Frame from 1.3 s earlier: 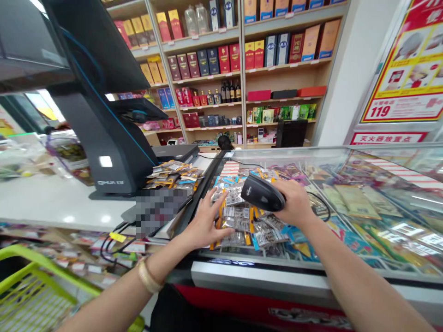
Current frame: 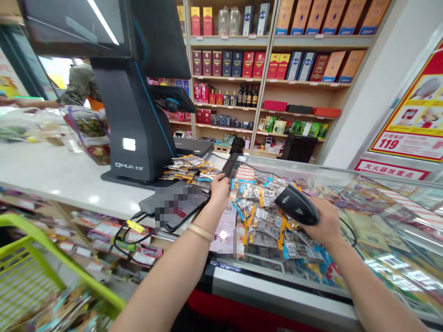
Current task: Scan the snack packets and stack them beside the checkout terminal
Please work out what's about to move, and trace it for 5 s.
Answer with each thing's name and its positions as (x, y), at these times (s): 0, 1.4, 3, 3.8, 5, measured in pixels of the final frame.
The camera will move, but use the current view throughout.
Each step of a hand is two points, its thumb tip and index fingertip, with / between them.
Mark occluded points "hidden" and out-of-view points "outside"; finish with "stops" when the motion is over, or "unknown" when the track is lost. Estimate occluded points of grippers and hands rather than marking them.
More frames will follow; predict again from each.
black handheld barcode scanner: (298, 206) (292, 190) (296, 189) (285, 193) (292, 193)
orange-edged snack packet: hidden hidden (205, 166) (247, 180) hidden
left hand: (230, 181)/(227, 173) (243, 176)/(234, 176) (210, 166)/(207, 164) (236, 173)/(229, 171) (202, 167)/(191, 159)
right hand: (298, 213)/(298, 204) (293, 200)/(293, 192) (295, 198)/(297, 190) (295, 203)/(289, 195) (296, 202)/(293, 193)

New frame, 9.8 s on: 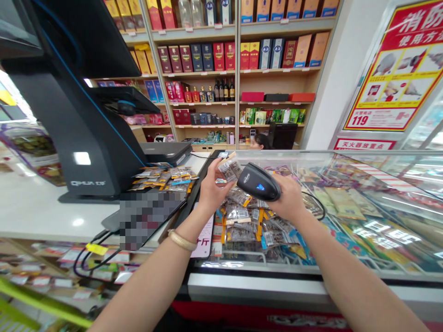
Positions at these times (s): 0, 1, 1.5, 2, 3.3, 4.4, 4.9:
black handheld barcode scanner: (259, 183) (270, 179) (269, 180) (268, 181) (266, 180) (265, 181) (263, 181)
blue-edged snack packet: hidden hidden hidden hidden hidden (187, 165) (218, 161)
right hand: (262, 192)/(260, 182) (271, 189)/(271, 179) (270, 190)/(271, 180) (268, 190)/(270, 180) (269, 189)/(270, 180) (268, 190)/(268, 181) (264, 190)/(265, 181)

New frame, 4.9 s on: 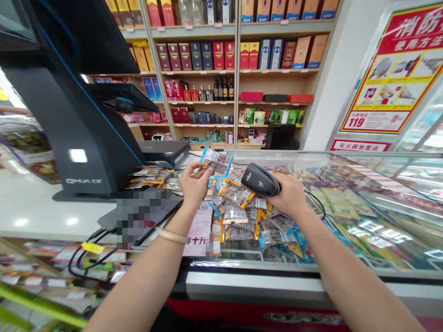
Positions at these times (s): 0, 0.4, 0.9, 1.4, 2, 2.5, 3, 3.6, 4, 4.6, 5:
white-edged snack packet: hidden hidden hidden (185, 174) (216, 165) (222, 166) (239, 181) hidden hidden hidden hidden
orange-edged snack packet: hidden hidden hidden hidden hidden hidden hidden hidden (185, 172) (194, 171) (196, 165)
left hand: (212, 170)/(203, 166) (218, 171)/(208, 168) (215, 173)/(213, 168) (192, 175)/(188, 174) (213, 171)/(202, 163) (220, 174)/(209, 163) (235, 186)/(235, 174) (202, 181)/(195, 170) (190, 178)/(185, 170) (192, 178)/(198, 169) (193, 166)/(194, 161)
right hand: (262, 190)/(263, 180) (266, 188)/(267, 180) (272, 188)/(270, 177) (268, 188)/(268, 178) (267, 188)/(267, 179) (263, 189)/(265, 180) (271, 188)/(270, 177) (268, 188)/(269, 179) (266, 190)/(266, 181) stops

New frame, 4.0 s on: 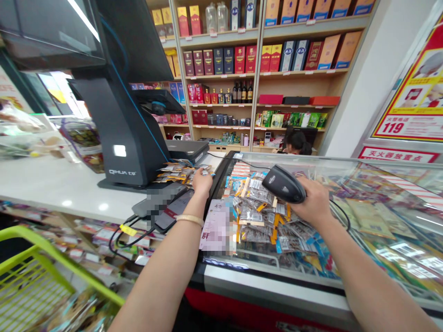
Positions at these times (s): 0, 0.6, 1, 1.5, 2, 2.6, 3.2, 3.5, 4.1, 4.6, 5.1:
orange-edged snack packet: (205, 170) (214, 170) (216, 164) (232, 170) (249, 174) hidden hidden hidden hidden hidden hidden
blue-edged snack packet: hidden hidden hidden hidden hidden hidden hidden (207, 172) (207, 169) (229, 160) (251, 168)
left hand: (209, 177)/(204, 169) (212, 177)/(218, 168) (214, 165)/(215, 160) (232, 176)/(230, 175) (247, 180)/(246, 169) (275, 207)/(272, 182) (214, 170)/(214, 166) (206, 171)/(207, 169) (211, 169)/(212, 168) (221, 163)/(217, 163) (241, 169)/(238, 166)

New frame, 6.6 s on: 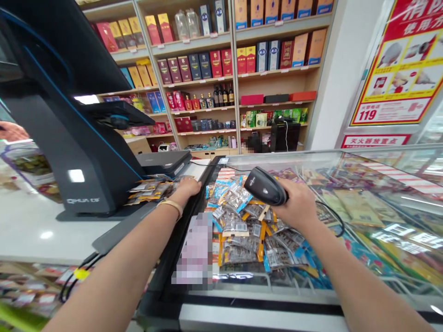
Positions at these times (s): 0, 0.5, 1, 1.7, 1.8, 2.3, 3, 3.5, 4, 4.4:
black handheld barcode scanner: (266, 187) (265, 188) (264, 188) (265, 187) (267, 187) (279, 179) (273, 183) (268, 186) (261, 191) (259, 192)
white-edged snack packet: hidden (190, 162) (205, 164) (227, 173) (227, 175) (248, 198) (228, 199) (202, 244) stops
white-edged snack packet: hidden hidden hidden hidden hidden hidden hidden (155, 187) (169, 175) (199, 185)
left hand: (197, 173)/(194, 177) (195, 171)/(194, 164) (211, 173)/(209, 176) (223, 184)/(220, 194) (223, 184)/(223, 189) (242, 211)/(254, 194) (222, 201)/(224, 180) (147, 196)/(156, 187) (160, 174)/(162, 175) (186, 197)/(189, 201)
right hand: (271, 197)/(270, 187) (271, 198)/(269, 189) (268, 198)/(268, 188) (266, 200)/(266, 192) (269, 198)/(269, 189) (278, 191)/(280, 186) (273, 195)/(276, 189) (272, 199)/(270, 190) (267, 203)/(263, 190) (265, 204)/(260, 191)

